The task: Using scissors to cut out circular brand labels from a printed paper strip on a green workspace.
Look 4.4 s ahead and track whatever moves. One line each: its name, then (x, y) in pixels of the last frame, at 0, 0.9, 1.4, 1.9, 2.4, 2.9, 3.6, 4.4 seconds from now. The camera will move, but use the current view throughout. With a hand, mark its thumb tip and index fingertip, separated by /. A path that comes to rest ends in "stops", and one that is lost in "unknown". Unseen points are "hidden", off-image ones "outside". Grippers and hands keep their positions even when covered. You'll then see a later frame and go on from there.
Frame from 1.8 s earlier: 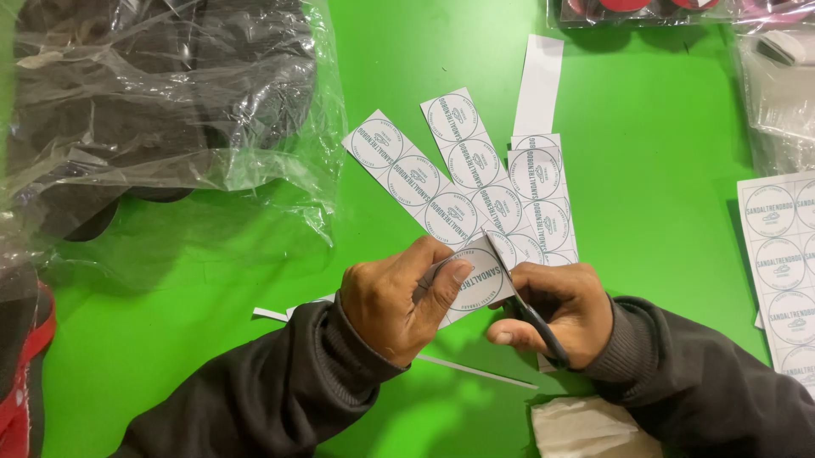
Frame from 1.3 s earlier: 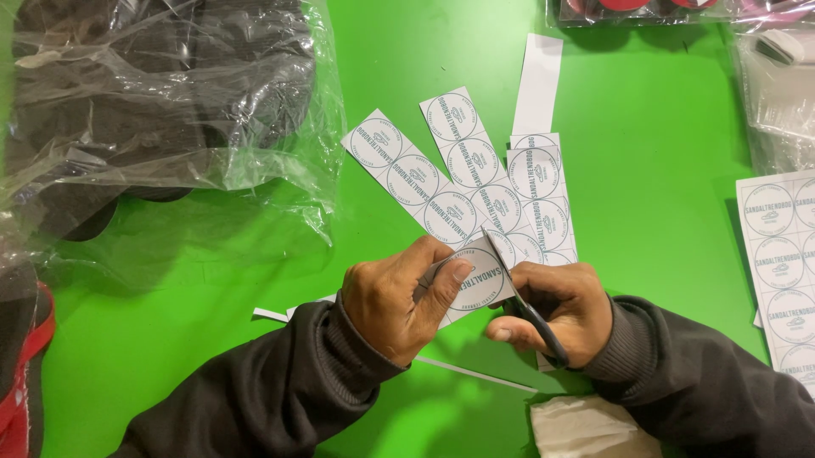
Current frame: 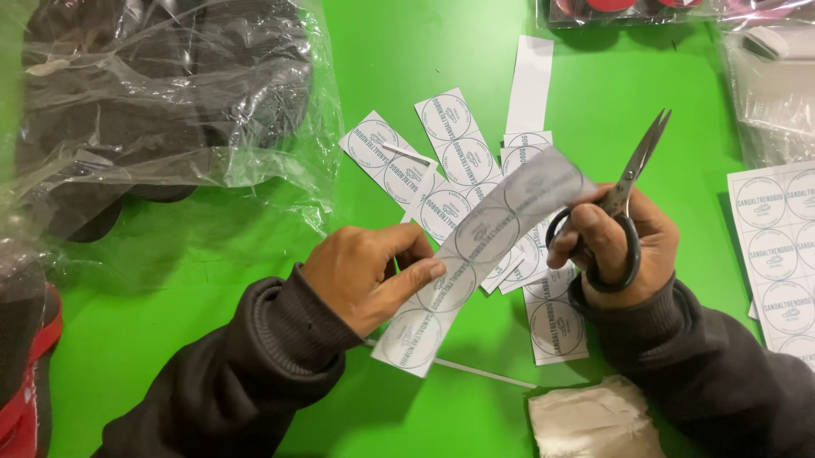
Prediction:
black-handled scissors: (616, 207) (567, 257) (516, 288) (499, 301) stops
printed strip of circular labels: (474, 248) (410, 270) (365, 252) (402, 273) stops
left hand: (442, 267)/(424, 271) (464, 277)/(453, 301) (413, 226)/(425, 264) (450, 259)/(442, 251) (451, 257)/(425, 291) (452, 267)/(452, 261) (451, 258)/(425, 291) (456, 257)/(445, 284)
right hand: (584, 204)/(583, 207) (518, 270)/(521, 239) (499, 327)/(487, 295) (476, 343)/(474, 304) (475, 343)/(473, 304) (475, 343)/(473, 301) (477, 341)/(474, 302) (476, 333)/(479, 306)

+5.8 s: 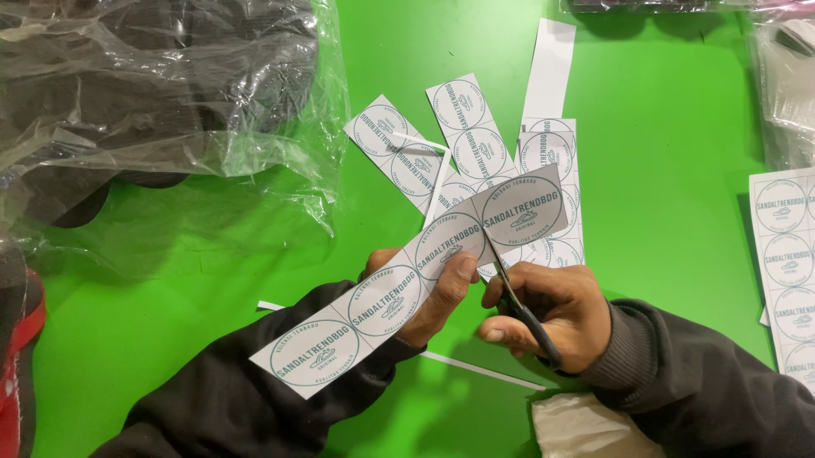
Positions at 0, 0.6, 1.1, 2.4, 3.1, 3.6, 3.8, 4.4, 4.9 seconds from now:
black-handled scissors: (512, 299) (516, 300) (515, 297) (523, 296) (523, 296) (523, 295) (523, 292) (536, 274) (582, 243)
printed strip of circular labels: (414, 275) (422, 282) (422, 282) (430, 286) (431, 287) (401, 304) (403, 303) (406, 303) (443, 249)
single square paper label: hidden hidden hidden hidden hidden (525, 217) (526, 216) (512, 257) (512, 257)
left hand: (469, 257)/(468, 269) (476, 267)/(462, 294) (475, 268)/(475, 277) (485, 277)/(458, 301) (489, 278)/(457, 307) (489, 275)/(451, 304) (485, 270)/(451, 297) (444, 204)/(438, 207) (457, 239)/(471, 213)
right hand: (484, 334)/(493, 312) (491, 330)/(499, 307) (487, 327)/(498, 310) (495, 325)/(498, 300) (494, 325)/(518, 319) (494, 321)/(507, 313) (494, 320)/(502, 303) (500, 292)/(503, 280) (548, 249)/(544, 252)

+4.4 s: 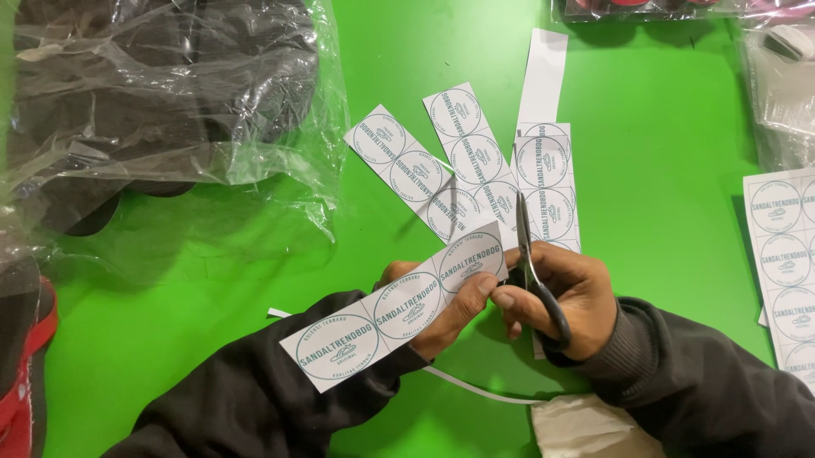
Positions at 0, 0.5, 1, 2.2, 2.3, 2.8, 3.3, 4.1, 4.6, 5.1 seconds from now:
black-handled scissors: (530, 277) (573, 247) (505, 307) (502, 309) (502, 309) (503, 309) (503, 310) (505, 307) stops
printed strip of circular labels: (402, 307) (437, 253) (409, 226) (437, 252) stops
left hand: (438, 210)/(433, 213) (450, 244)/(464, 218) (429, 237)/(438, 245) (462, 268)/(479, 217) (462, 267)/(482, 213) (461, 266)/(481, 239) (462, 276)/(471, 233) (463, 272)/(473, 223) (464, 272)/(466, 256) (464, 270)/(472, 228)
right hand: (495, 295)/(498, 283) (540, 252)/(537, 256) (480, 340)/(477, 314) (479, 347)/(477, 312) (478, 348)/(478, 313) (480, 349)/(479, 313) (481, 348)/(479, 312) (479, 338)/(480, 315) (477, 335)/(483, 317) (476, 337)/(488, 320)

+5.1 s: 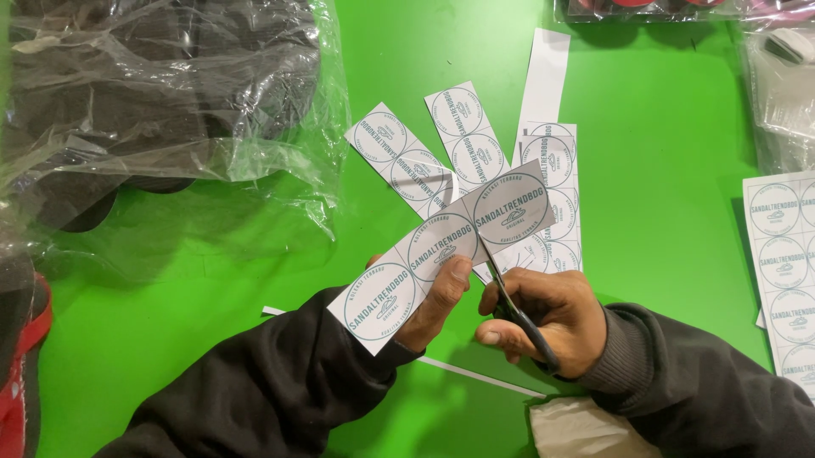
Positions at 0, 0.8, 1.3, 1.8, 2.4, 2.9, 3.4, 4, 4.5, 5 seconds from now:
printed strip of circular labels: (441, 249) (456, 263) (455, 264) (456, 264) (457, 265) (466, 271) (466, 271) (461, 274) (439, 289) (440, 289)
single square paper label: hidden hidden hidden hidden hidden hidden hidden hidden (525, 222) (432, 209)
left hand: (468, 270)/(475, 227) (475, 279)/(491, 259) (480, 281)/(496, 258) (478, 279)/(491, 266) (481, 281)/(501, 247) (482, 285)/(465, 302) (483, 285)/(472, 300) (485, 285)/(457, 311) (486, 281)/(458, 307) (487, 280)/(451, 309)
right hand: (480, 337)/(491, 320) (491, 339)/(495, 311) (487, 332)/(494, 318) (485, 331)/(494, 318) (486, 330)/(494, 314) (493, 329)/(499, 315) stops

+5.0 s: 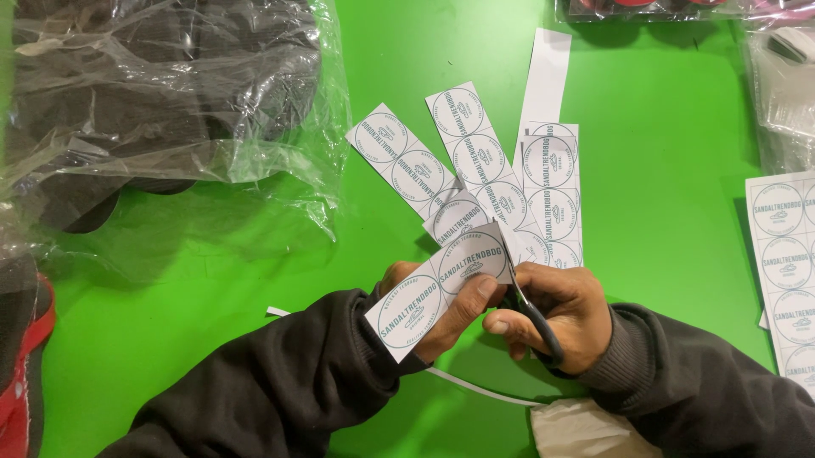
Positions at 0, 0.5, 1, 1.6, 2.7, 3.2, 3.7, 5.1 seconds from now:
black-handled scissors: (520, 296) (542, 276) (565, 261) (502, 314) (502, 315) (502, 315) (502, 313) (508, 308)
printed strip of circular labels: (441, 290) (448, 284) (457, 231) (465, 229) (468, 240) (468, 239) (468, 240) (478, 242)
left hand: (488, 280)/(451, 310) (490, 287)/(498, 278) (463, 243)/(448, 278) (456, 263)/(466, 264) (461, 273)/(455, 288) (462, 273)/(463, 283) (463, 272)/(452, 287) (453, 263)/(437, 294)
right hand: (491, 324)/(495, 310) (511, 294)/(514, 294) (525, 276)/(520, 260) (479, 348)/(477, 316) (481, 353)/(477, 316) (480, 350)/(479, 316) (477, 345)/(485, 322) (486, 345)/(484, 316)

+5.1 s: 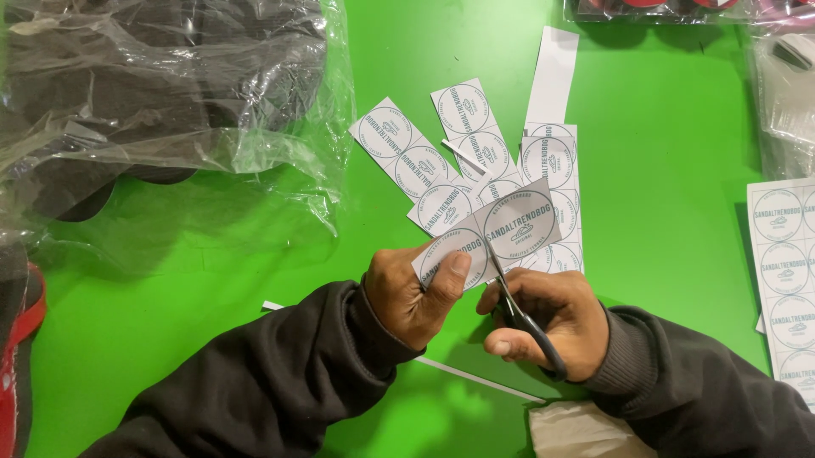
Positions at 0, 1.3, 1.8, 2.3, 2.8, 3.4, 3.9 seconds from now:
printed strip of circular labels: (484, 239) (483, 238) (490, 250) (490, 249) (489, 249) (489, 250) (488, 258)

